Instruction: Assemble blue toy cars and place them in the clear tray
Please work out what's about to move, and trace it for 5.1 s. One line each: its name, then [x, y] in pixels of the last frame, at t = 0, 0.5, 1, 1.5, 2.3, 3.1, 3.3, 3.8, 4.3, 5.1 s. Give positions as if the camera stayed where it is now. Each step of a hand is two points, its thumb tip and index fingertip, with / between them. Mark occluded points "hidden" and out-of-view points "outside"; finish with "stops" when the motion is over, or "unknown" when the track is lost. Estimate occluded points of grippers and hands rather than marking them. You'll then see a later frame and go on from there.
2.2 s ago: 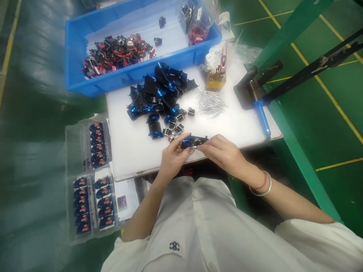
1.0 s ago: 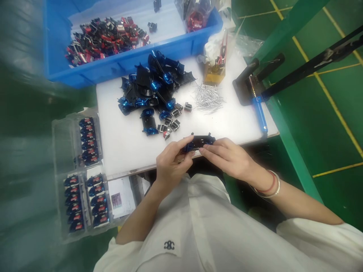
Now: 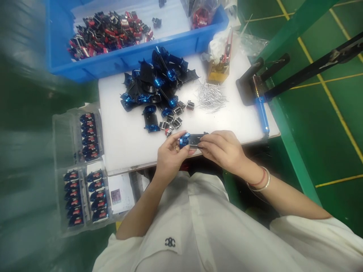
blue and black toy car body: [193, 140] [202, 154] [199, 149] [198, 132] [203, 125] [202, 126] [202, 126] [202, 126] [203, 130] [212, 140]
blue-handled soldering iron: [260, 106] [260, 106] [260, 106] [265, 99] [276, 133] [240, 145] [239, 146] [240, 146] [255, 125] [237, 121]
thin silver trim strip: [194, 147] [199, 154] hidden hidden hidden hidden hidden hidden hidden hidden
left hand: [192, 144]/[187, 132] [200, 158]/[204, 151] [200, 151]/[199, 150] [198, 133]/[195, 133] [202, 125]/[201, 128] [202, 126]/[201, 128] [202, 126]/[201, 128] [202, 126]/[201, 129] [203, 131]/[203, 131] [205, 153]/[214, 150]
right hand: [201, 147]/[199, 148] [208, 150]/[207, 154] [206, 145]/[206, 144] [263, 110]/[258, 113] [272, 141]/[269, 143] [244, 150]/[239, 148] [244, 150]/[239, 149] [248, 153]/[242, 147] [249, 130]/[245, 141] [224, 132]/[226, 131]

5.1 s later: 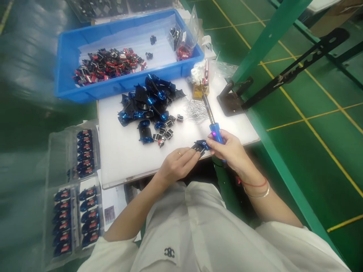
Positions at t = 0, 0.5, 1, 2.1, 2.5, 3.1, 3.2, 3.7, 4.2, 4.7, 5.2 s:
blue and black toy car body: [198, 147] [182, 146] [164, 155] [173, 151] [177, 151] [180, 151] [181, 152] [184, 151] [181, 152] [183, 153] [178, 144]
blue-handled soldering iron: [215, 130] [205, 135] [180, 116] [207, 133] [206, 135] [196, 144] [198, 145] [199, 145] [198, 144] [195, 141] [203, 136]
small red and black car cabin: [180, 118] [180, 118] hidden [200, 137] [200, 140] [187, 149] [188, 150] [189, 148] [187, 149] [187, 152] hidden
left hand: [193, 159]/[202, 156] [178, 151]/[173, 140] [159, 160]/[156, 149] [172, 155]/[166, 147] [177, 155]/[170, 145] [183, 157]/[177, 144] [184, 158]/[178, 144] [188, 160]/[182, 145] [188, 161]/[180, 145] [186, 158]/[181, 148] [185, 146]/[183, 144]
right hand: [205, 140]/[209, 138] [195, 141]/[201, 143] [176, 123]/[182, 124] [204, 141]/[202, 140] [200, 142]/[201, 140] [186, 151]/[188, 149] [187, 152]/[189, 149] [189, 151]/[190, 149] [187, 151]/[188, 149] [186, 154]/[186, 152] [192, 145]/[189, 141]

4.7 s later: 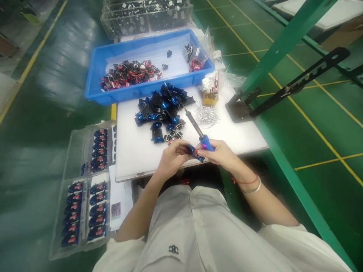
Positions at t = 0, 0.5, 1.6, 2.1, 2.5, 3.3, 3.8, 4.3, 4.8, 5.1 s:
blue and black toy car body: [192, 152] [188, 144] [194, 143] [194, 136] stops
blue-handled soldering iron: [205, 141] [212, 137] [210, 131] [229, 154] [225, 159] [225, 159] [228, 158] [226, 156] stops
left hand: [195, 156]/[191, 147] [194, 145]/[192, 145] [196, 144]/[193, 138] [194, 137]/[191, 132] stops
right hand: [195, 152]/[195, 151] [202, 144]/[198, 142] [203, 139]/[202, 136] [233, 156]/[229, 158] [230, 161]/[224, 161] [229, 162]/[224, 158] [232, 163]/[227, 158] [229, 160]/[225, 156] [228, 161]/[226, 160] [228, 162]/[226, 161]

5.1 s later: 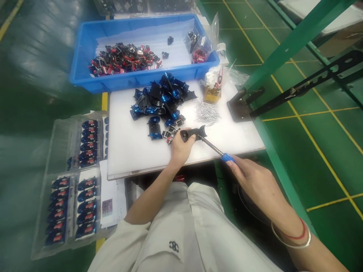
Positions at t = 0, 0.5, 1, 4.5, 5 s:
blue and black toy car body: [193, 134] [194, 135] [204, 144] [74, 158] [69, 155]
blue-handled soldering iron: [226, 158] [242, 139] [225, 127] hidden [214, 138]
small red and black car cabin: hidden hidden [206, 143] [76, 155] hidden
left hand: [193, 136]/[191, 130] [194, 136]/[191, 130] [202, 148]/[205, 139] [72, 153]/[71, 153] [78, 122]/[85, 118]
right hand: [231, 164]/[226, 161] [242, 140]/[237, 147] [214, 131]/[215, 141] unknown

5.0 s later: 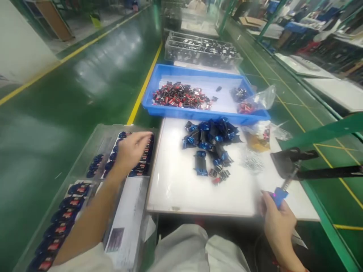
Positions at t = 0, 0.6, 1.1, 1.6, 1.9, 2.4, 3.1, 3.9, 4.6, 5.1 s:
blue-handled soldering iron: [279, 196] [292, 198] [298, 201] [315, 203] [315, 190] [310, 184] stops
blue and black toy car body: [201, 163] [202, 162] [201, 164] [208, 163] [217, 170] [229, 189] [236, 197] [248, 198] [255, 201] [255, 201]
left hand: [145, 140]/[148, 136] [203, 159]/[204, 152] [205, 160]/[199, 151] [217, 172]/[198, 153] [227, 177]/[211, 164] [242, 192]/[224, 179] [240, 204]/[231, 186] [251, 205]/[238, 182] [252, 210]/[250, 191] [253, 211]/[249, 192]
right hand: [261, 190]/[263, 195] [277, 194]/[269, 197] [285, 197]/[273, 199] [302, 202]/[290, 201] [309, 196]/[303, 190] [291, 182]/[285, 179] [261, 171]/[259, 175] [271, 215]/[266, 215] [270, 218]/[264, 216] [270, 217]/[262, 216]

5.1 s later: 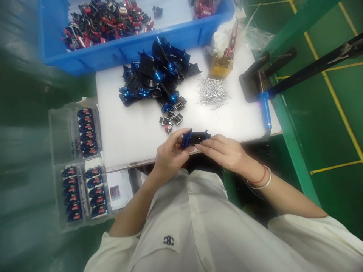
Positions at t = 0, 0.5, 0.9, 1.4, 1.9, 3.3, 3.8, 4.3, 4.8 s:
blue-handled soldering iron: [264, 101] [264, 101] [264, 101] [264, 101] [264, 101] [281, 123] [246, 147] [241, 147] [241, 148]
blue and black toy car body: [196, 138] [194, 137] [191, 136] [191, 140] [201, 154] [203, 125] stops
thin silver trim strip: [193, 146] [193, 145] [191, 143] [194, 148] [199, 153] hidden hidden hidden hidden
left hand: [191, 148]/[189, 131] [191, 148]/[188, 131] [190, 143]/[184, 129] [192, 144]/[186, 137] [200, 157]/[202, 152] [203, 125]/[201, 127] [203, 126]/[203, 127] stops
right hand: [203, 149]/[195, 150] [203, 147]/[194, 147] [200, 145]/[193, 146] [202, 144]/[199, 148] [207, 151]/[205, 154] [277, 126]/[278, 129] [252, 153]/[244, 148] [246, 152]/[238, 146] [246, 153]/[238, 146]

